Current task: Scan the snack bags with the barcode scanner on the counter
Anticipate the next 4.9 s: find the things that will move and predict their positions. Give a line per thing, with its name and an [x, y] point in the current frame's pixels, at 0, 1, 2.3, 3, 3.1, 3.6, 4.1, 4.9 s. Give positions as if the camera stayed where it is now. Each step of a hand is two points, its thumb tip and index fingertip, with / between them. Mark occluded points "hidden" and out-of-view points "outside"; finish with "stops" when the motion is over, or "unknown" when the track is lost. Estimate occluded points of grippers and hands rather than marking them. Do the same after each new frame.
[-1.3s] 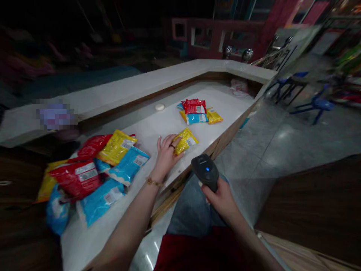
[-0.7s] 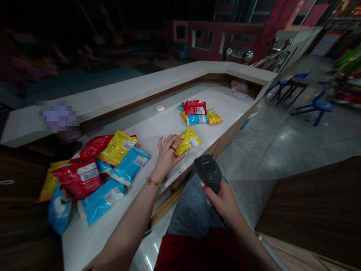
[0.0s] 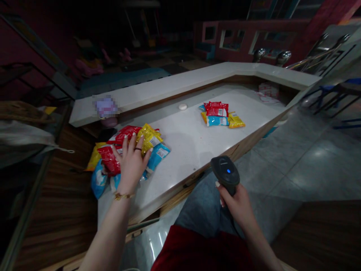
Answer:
black barcode scanner: [226, 172] [235, 167] [227, 173] [220, 174] [219, 174] [220, 175] [225, 175] [228, 173]
red snack bag: [217, 111] [217, 111] [205, 142] [205, 144] [205, 144] [205, 144] [174, 126] [167, 125]
left hand: [148, 149]/[142, 135] [212, 121]/[207, 104] [197, 146]/[199, 137] [199, 151]/[200, 138] [198, 150]/[200, 139] [199, 150]/[200, 138] [173, 132]/[171, 125] [216, 132]/[216, 119]
right hand: [215, 183]/[220, 191] [226, 174]/[230, 181] [220, 183]/[222, 185] [212, 185]/[214, 186] [212, 185]/[215, 186] [213, 187]/[216, 187] [215, 185]/[219, 189] [220, 184]/[222, 185]

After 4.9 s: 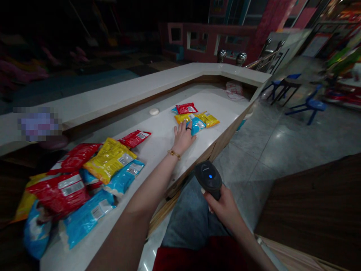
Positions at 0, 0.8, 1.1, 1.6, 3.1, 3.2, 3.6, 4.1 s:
blue snack bag: [196, 126] [184, 150] [185, 149] [185, 150] [147, 143] stops
yellow snack bag: [184, 118] [184, 118] [184, 118] [184, 118] [184, 118] [184, 118] [185, 117] [184, 134]
left hand: [193, 136]/[191, 122] [179, 159]/[179, 144] [178, 155]/[182, 147] [179, 158]/[182, 146] [159, 151]/[161, 140] [168, 149]/[170, 138] [189, 130]/[189, 119] [184, 152]/[184, 140]

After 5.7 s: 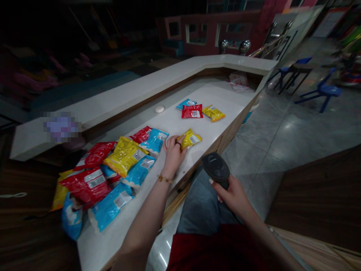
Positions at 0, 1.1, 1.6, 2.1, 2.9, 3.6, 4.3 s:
black barcode scanner: [217, 169] [215, 166] [216, 162] [214, 158] [214, 165] [215, 166] [219, 161]
yellow snack bag: [190, 139] [144, 128] stops
red snack bag: [192, 111] [192, 111] [192, 111] [192, 111] [192, 137] [191, 138] [168, 123]
right hand: [210, 181]/[215, 183] [211, 178]/[214, 179] [209, 172]/[214, 175] [210, 168]/[211, 169] [208, 176]/[212, 177] [207, 176]/[212, 179] [214, 169]/[217, 173]

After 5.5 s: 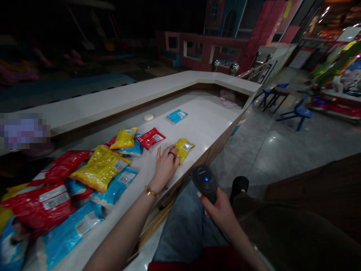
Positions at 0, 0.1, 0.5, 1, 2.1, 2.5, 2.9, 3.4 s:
black barcode scanner: [205, 182] [204, 183] [202, 182] [205, 183] [211, 181] [213, 184] [214, 187] [205, 185]
yellow snack bag: [182, 150] [183, 149] [183, 149] [184, 150] [134, 157] stops
blue snack bag: [177, 116] [177, 116] [177, 116] [177, 116] [177, 116] [177, 115] [187, 135] [180, 151]
left hand: [176, 156]/[178, 150] [180, 157]/[177, 147] [177, 160]/[179, 146] [177, 160]/[181, 146] [169, 141]/[168, 129] [178, 122]/[173, 115] [182, 143]/[182, 138] [174, 163]/[174, 147]
right hand: [199, 195]/[201, 195] [197, 197]/[200, 197] [194, 195]/[197, 195] [196, 192]/[200, 197] [202, 188]/[206, 194] unknown

